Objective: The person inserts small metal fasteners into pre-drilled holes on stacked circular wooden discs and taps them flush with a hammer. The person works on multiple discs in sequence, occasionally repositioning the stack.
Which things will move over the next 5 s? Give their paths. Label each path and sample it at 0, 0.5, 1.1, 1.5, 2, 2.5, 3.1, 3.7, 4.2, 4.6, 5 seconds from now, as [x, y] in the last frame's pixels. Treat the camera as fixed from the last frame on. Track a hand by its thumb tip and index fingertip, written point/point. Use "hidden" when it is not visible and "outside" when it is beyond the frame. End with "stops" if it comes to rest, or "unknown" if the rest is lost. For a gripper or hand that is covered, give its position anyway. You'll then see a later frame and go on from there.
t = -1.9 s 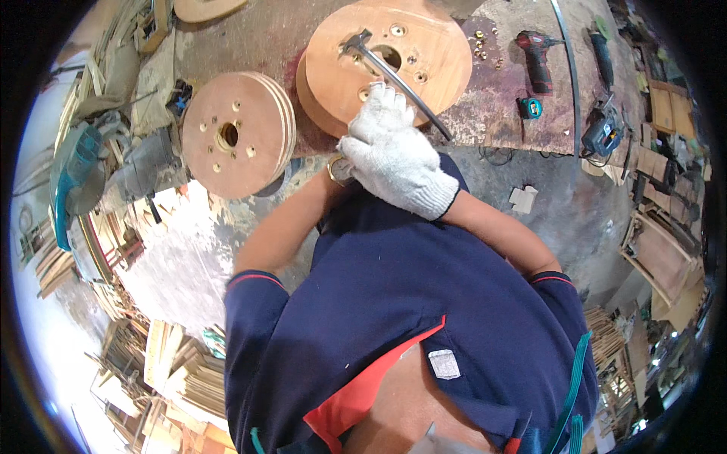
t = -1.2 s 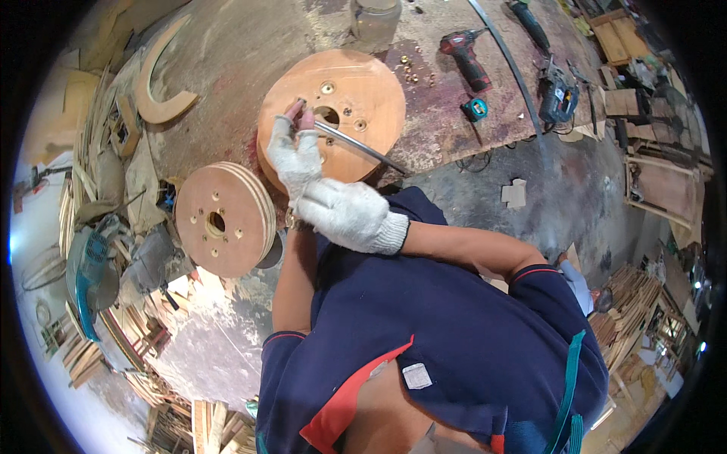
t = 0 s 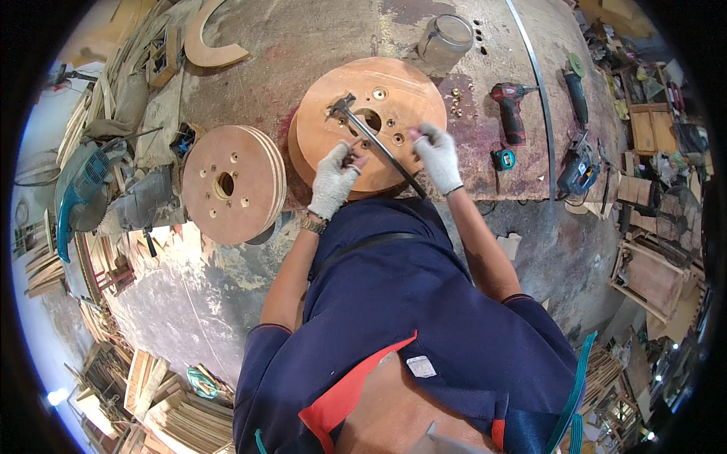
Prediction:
claw hammer: [375, 142] [368, 131] [370, 129] [388, 127] [397, 101] [392, 110] [410, 104] [407, 102] [428, 37] [395, 68] [406, 115]
small brass insert nuts: [412, 134] [338, 135] [333, 120] [327, 148] [329, 148] [331, 147] [351, 114] [369, 92] [368, 98] stops
left hand: [362, 157]/[359, 142] [344, 136]/[344, 134] [340, 122]/[339, 118] [337, 148]/[337, 149] [337, 148]/[336, 149] [337, 148]/[335, 151] [354, 117]/[351, 120] [370, 96]/[364, 96] [337, 89]/[318, 70] stops
right hand: [414, 133]/[410, 133] [394, 159]/[397, 142] [394, 158]/[401, 149] [410, 158]/[411, 149] [405, 129]/[409, 135] [405, 140]/[409, 152] [413, 126]/[408, 144] [407, 127]/[405, 141] [423, 101]/[420, 99] [420, 118]/[424, 123] [420, 142]/[427, 151]

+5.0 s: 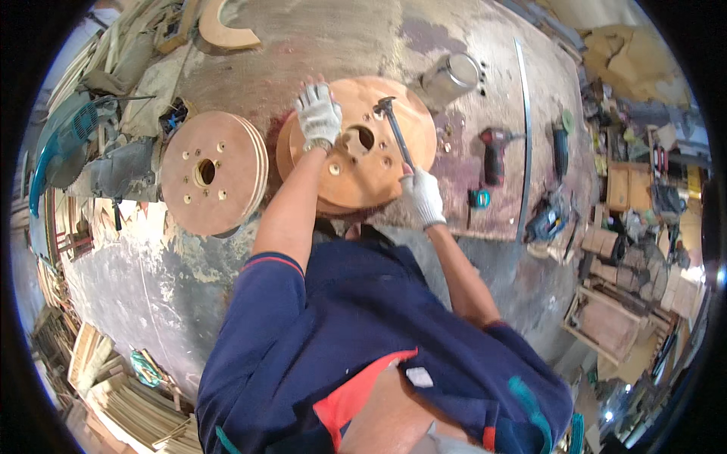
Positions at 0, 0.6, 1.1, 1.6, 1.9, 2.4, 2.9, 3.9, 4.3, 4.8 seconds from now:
claw hammer: [399, 141] [446, 84] [448, 159] [463, 175] stops
round wooden disc with holes: [360, 140] [360, 140] [359, 139] [359, 140] [361, 139] [266, 131] [214, 167] stops
small brass insert nuts: hidden hidden hidden hidden hidden hidden [457, 158] [415, 182] [405, 144] [404, 142]
left hand: [334, 98]/[320, 78] [337, 102]/[322, 84] [326, 98]/[312, 86] [301, 159]/[285, 155] [304, 148]/[297, 147] [210, 188]/[221, 177] [225, 201]/[206, 210] [391, 179]/[393, 182] [364, 177]/[365, 177] [364, 168]/[363, 169]
right hand: [404, 168]/[408, 177] [423, 150]/[423, 151] [443, 187]/[444, 192] [421, 169]/[427, 165] [419, 159]/[425, 167] [440, 159]/[434, 162] [448, 162]/[451, 161] [406, 193]/[402, 186] [393, 152]/[395, 147] [399, 139]/[401, 138]

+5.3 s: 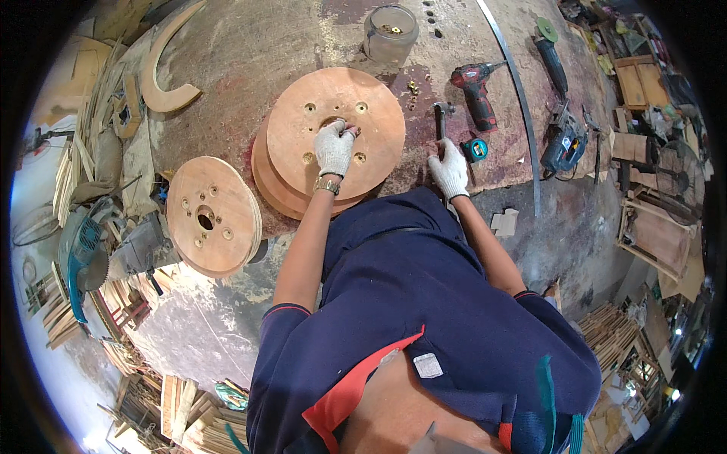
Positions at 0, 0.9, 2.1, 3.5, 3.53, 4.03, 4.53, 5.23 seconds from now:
claw hammer: [441, 133] [392, 143] [532, 123] [449, 143] stops
small brass insert nuts: hidden hidden hidden [411, 90] [412, 89] [403, 101] [330, 101] [332, 102]
left hand: [354, 130]/[351, 129] [321, 115]/[298, 104] [318, 114]/[296, 104] [411, 115]/[405, 104] [411, 115]/[406, 104] [397, 106]/[395, 101] [329, 106]/[325, 106] [335, 116]/[334, 111]
right hand: [432, 153]/[438, 144] [414, 160]/[416, 159] [412, 146]/[422, 138] [439, 161]/[434, 172] [439, 161]/[434, 172] [443, 160]/[438, 177] stops

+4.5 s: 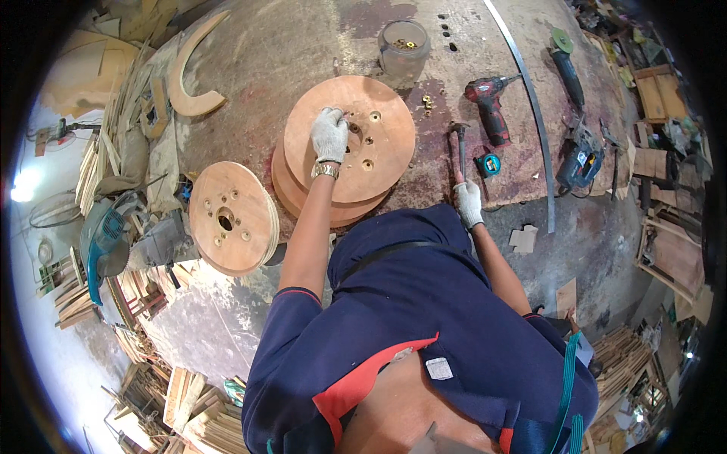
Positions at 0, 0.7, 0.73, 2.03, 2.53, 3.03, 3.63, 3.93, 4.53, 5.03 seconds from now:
claw hammer: [462, 157] [460, 161] [460, 160] [442, 93] [389, 96] [387, 128] [382, 112] [408, 129] [448, 153] [448, 153]
left hand: [346, 119]/[342, 118] [352, 129]/[351, 124] [353, 130]/[351, 124] [322, 121]/[300, 111] [322, 120]/[301, 112] [326, 122]/[304, 115] [317, 124]/[300, 120] [316, 122]/[293, 116] [409, 110]/[405, 107] [411, 112]/[408, 109]
right hand: [458, 172]/[454, 189] [455, 177]/[453, 193] [455, 177]/[454, 193] [402, 124]/[402, 129] [403, 132]/[405, 127] [407, 145]/[415, 145] [396, 140]/[405, 142] [420, 154]/[426, 162] [445, 172]/[443, 184] [445, 172]/[444, 185]

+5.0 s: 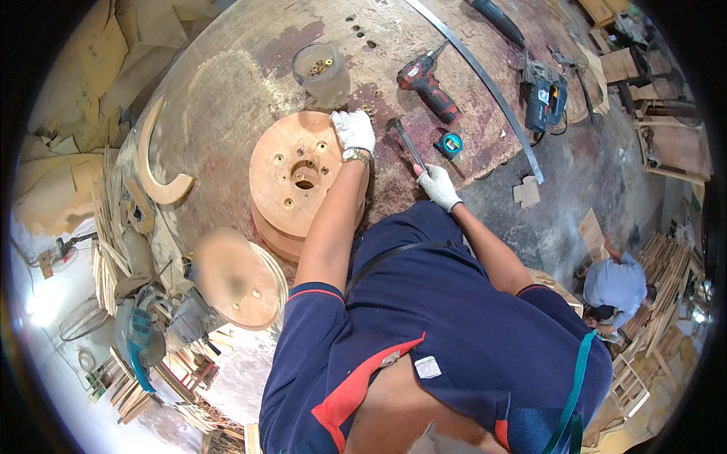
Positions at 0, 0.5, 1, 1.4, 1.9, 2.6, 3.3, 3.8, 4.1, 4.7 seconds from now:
claw hammer: [410, 148] [401, 150] [404, 145] [401, 145] [412, 145] [415, 144] [419, 145] [301, 161] [229, 125] [300, 145]
small brass insert nuts: [363, 111] [358, 111] [352, 111] [346, 111] [270, 179] [281, 179] [284, 179] [276, 185] stops
left hand: [360, 123]/[357, 121] [365, 126]/[359, 120] [357, 124]/[350, 114] [349, 113]/[347, 111] [273, 176]/[272, 175] [292, 182]/[287, 179] [297, 181]/[291, 179] [309, 177]/[288, 172] [275, 186]/[262, 191] [273, 184]/[252, 187]
right hand: [413, 167]/[419, 178] [406, 167]/[411, 172] [401, 162]/[404, 174] [402, 164]/[404, 174] [414, 165]/[421, 177] [416, 163]/[426, 177] [417, 165]/[426, 176] [330, 180]/[335, 172] [265, 204]/[287, 187] [316, 174]/[320, 173]

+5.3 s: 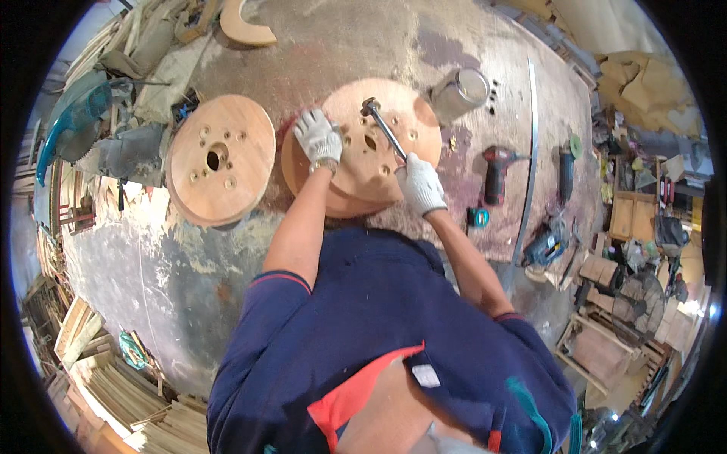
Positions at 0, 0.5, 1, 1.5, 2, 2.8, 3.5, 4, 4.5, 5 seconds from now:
claw hammer: [389, 134] [379, 120] [378, 140] [456, 197] [459, 198] [465, 200] stops
round wooden disc with holes: [377, 137] [377, 137] [377, 137] [377, 137] [377, 137] [377, 137] [377, 137] [377, 137] [377, 139] [353, 151]
small brass insert nuts: hidden hidden hidden hidden [441, 144] [347, 153] [350, 148] [351, 148] hidden hidden
left hand: [330, 119]/[315, 110] [326, 120]/[311, 113] [323, 118]/[310, 112] [413, 157]/[414, 145] [445, 170]/[451, 156] [349, 156]/[346, 153] [353, 160]/[354, 154] [352, 166]/[354, 153] [371, 160]/[365, 145] [338, 179]/[339, 162]
right hand: [398, 165]/[407, 165] [396, 158]/[403, 158] [393, 169]/[401, 168] [444, 212]/[443, 218] [443, 212]/[439, 218] [452, 212]/[444, 217] [453, 210]/[445, 217] [452, 211]/[445, 219] stops

